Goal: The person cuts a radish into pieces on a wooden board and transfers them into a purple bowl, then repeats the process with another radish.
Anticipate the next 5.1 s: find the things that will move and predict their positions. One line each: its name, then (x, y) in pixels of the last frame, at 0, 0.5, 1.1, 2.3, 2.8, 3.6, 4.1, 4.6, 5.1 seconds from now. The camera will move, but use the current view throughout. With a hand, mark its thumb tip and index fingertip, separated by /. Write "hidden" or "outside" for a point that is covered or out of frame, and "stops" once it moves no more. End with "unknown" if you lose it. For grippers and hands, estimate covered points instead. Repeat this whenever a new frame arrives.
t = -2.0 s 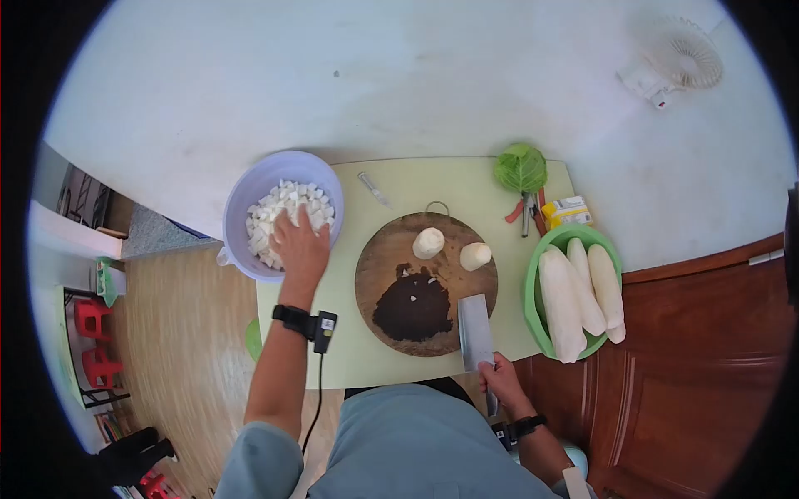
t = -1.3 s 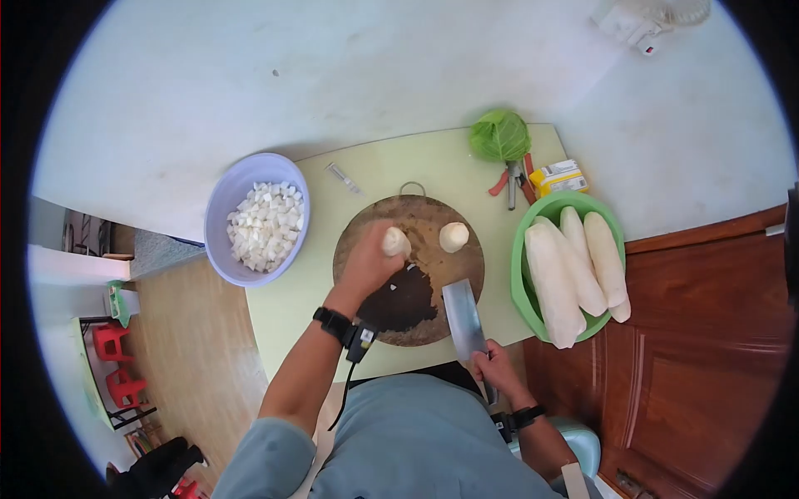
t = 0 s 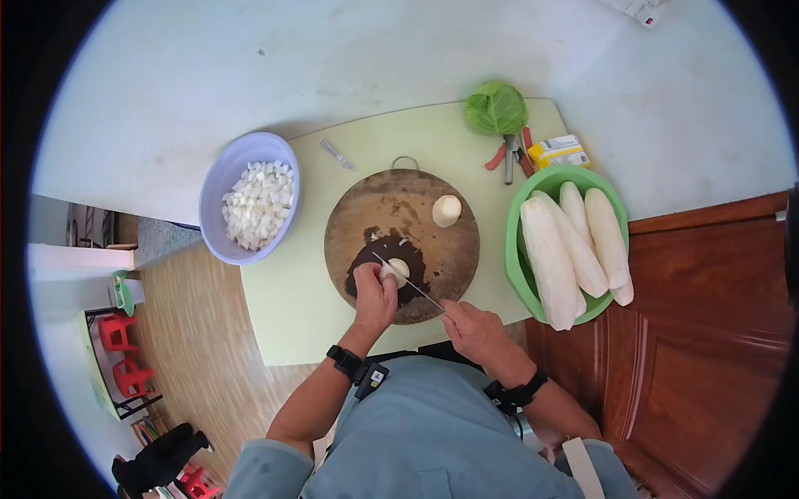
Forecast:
steel cleaver: (412, 284) (427, 279) (428, 281) (409, 286) (410, 286) (396, 265) (395, 271) stops
left hand: (391, 276)/(378, 267) (400, 275)/(385, 270) (407, 283)/(381, 260) (387, 271)/(380, 265) (388, 270)/(381, 267) (393, 274)/(383, 268) (390, 272)/(381, 267) (387, 270)/(380, 267) (390, 261)/(382, 270)
right hand: (447, 321)/(446, 308) (454, 320)/(457, 313) (454, 318)/(459, 314) (445, 325)/(448, 320) (442, 325)/(447, 323) (419, 304)/(427, 304) (417, 304)/(428, 304) (415, 303)/(425, 301) (423, 306)/(428, 302)

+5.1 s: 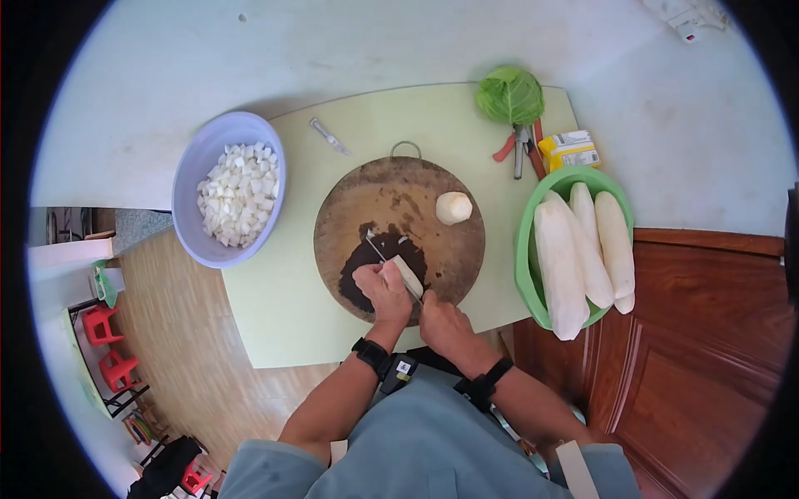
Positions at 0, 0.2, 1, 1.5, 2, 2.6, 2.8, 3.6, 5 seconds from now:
steel cleaver: (397, 274) (397, 271) (414, 287) (407, 275) (422, 286) (428, 302) (432, 305) (435, 308) (400, 316)
peeled white radish chunk: (399, 279) (403, 276) (404, 276) (402, 291) (402, 293) (404, 293) (402, 295) (373, 282) (377, 293)
left hand: (390, 263)/(380, 270) (389, 259)/(378, 266) (394, 276)/(380, 265) (403, 288)/(384, 274) (394, 289)/(384, 278) (396, 289)/(384, 281) (398, 292)/(383, 280) (390, 299)/(372, 288) (376, 295)/(363, 296)
right hand: (426, 312)/(431, 308) (424, 308)/(429, 302) (442, 327)/(446, 324) (430, 313)/(437, 310) (440, 326)/(446, 322) (452, 343)/(459, 341) (455, 345)/(463, 341) (457, 348)/(461, 343) (433, 358)/(439, 352)

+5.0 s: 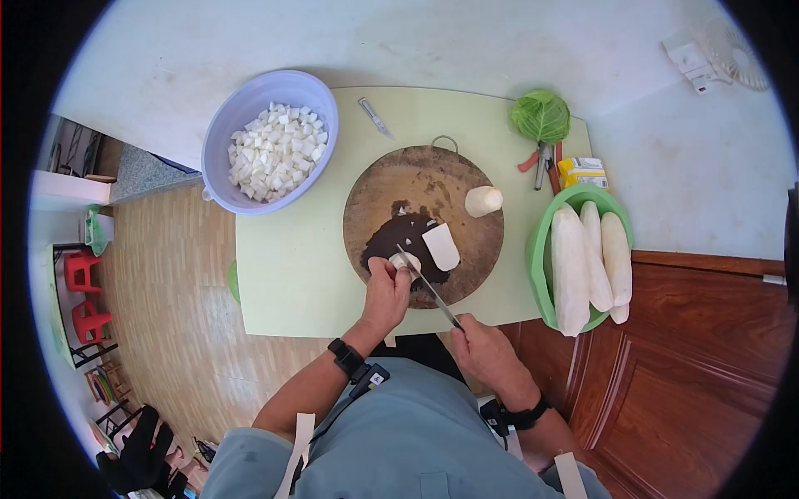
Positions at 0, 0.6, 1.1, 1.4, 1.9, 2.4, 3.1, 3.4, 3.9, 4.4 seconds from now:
steel cleaver: (428, 287) (426, 288) (425, 286) (429, 282) (425, 287) (428, 286) (402, 264) (403, 258) (421, 276) (416, 266)
right hand: (455, 331)/(461, 327) (457, 334)/(465, 332) (456, 332)/(466, 331) (459, 328)/(468, 327) (459, 334)/(466, 331) (463, 335)/(471, 331) (438, 311)/(443, 306) (438, 305)/(443, 302) (445, 320)/(451, 318) (436, 308)/(439, 306)

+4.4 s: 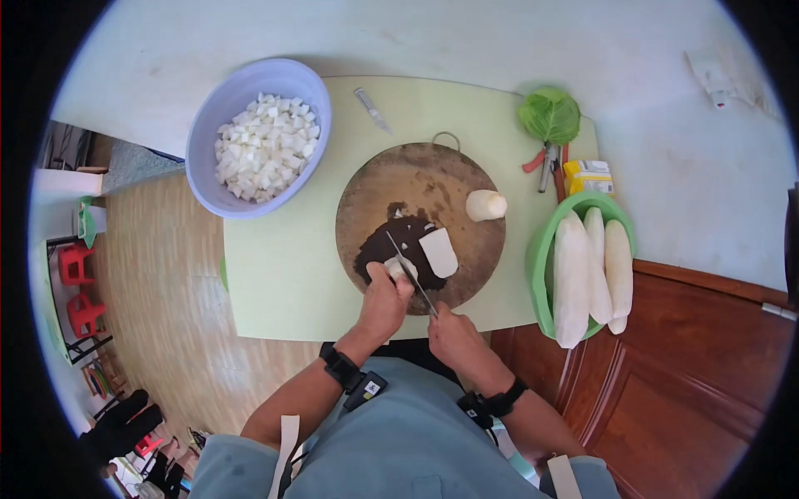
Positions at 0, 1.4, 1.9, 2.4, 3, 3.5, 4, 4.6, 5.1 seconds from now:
steel cleaver: (413, 274) (401, 263) (426, 256) (408, 274) (416, 301) (424, 306) (459, 273) (460, 287) (463, 287)
peeled white radish chunk: (401, 269) (414, 272) (433, 271) (425, 274) (434, 276) (413, 263) (410, 265) (400, 270) (396, 263)
flat white radish slab: hidden (380, 277) (363, 242) (424, 189) (434, 186) stops
left hand: (405, 277)/(387, 275) (380, 284)/(367, 270) (356, 256)/(346, 236) (416, 188)/(420, 170) (416, 299)/(419, 276) (394, 273)/(398, 254) (395, 277)/(393, 255) (386, 287)/(379, 263) (379, 277)/(379, 254)
right hand: (432, 319)/(436, 316) (422, 306)/(428, 281) (436, 303)/(442, 268) (437, 320)/(437, 278) (438, 320)/(433, 280) (465, 348)/(465, 320) (480, 326)/(482, 305) (470, 332)/(472, 314) (477, 328)/(477, 312)

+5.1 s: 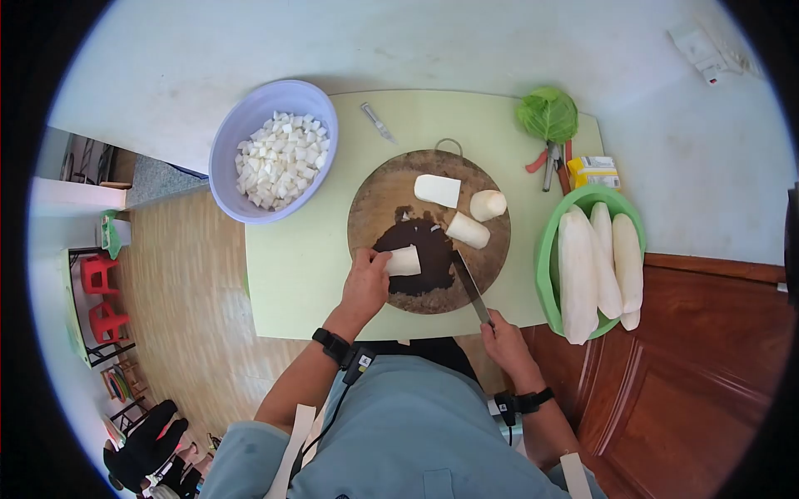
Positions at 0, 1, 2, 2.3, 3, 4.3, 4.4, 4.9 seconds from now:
steel cleaver: (469, 286) (448, 267) (427, 279) stops
peeled white radish chunk: (402, 262) (410, 265) (418, 272) stops
left hand: (387, 277)/(387, 255) (407, 263)/(391, 251) (394, 266)/(386, 241) (399, 264)/(407, 242) (403, 260)/(411, 252) stops
right hand: (484, 325)/(484, 310) (463, 308)/(463, 296) (455, 324)/(457, 309) (455, 326)/(455, 311) (457, 327)/(457, 315) (458, 332)/(460, 325) stops

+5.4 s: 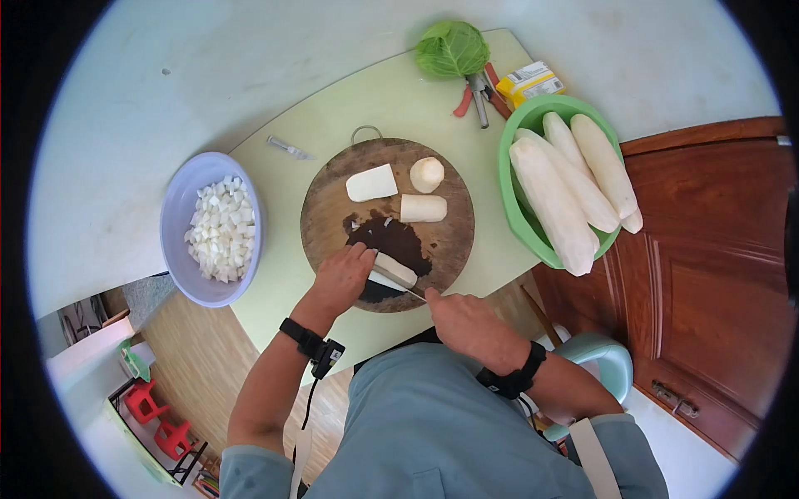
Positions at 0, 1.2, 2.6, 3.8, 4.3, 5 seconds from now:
left hand: (361, 268)/(365, 264) (365, 270)/(367, 263) (356, 286)/(360, 281) (356, 283)/(358, 277) (359, 281)/(359, 277) (361, 283)/(359, 266)
right hand: (443, 310)/(442, 306) (441, 300)/(437, 290) (440, 317)/(436, 307) (440, 318)/(435, 308) (438, 316)/(434, 305) (439, 310)/(436, 300)

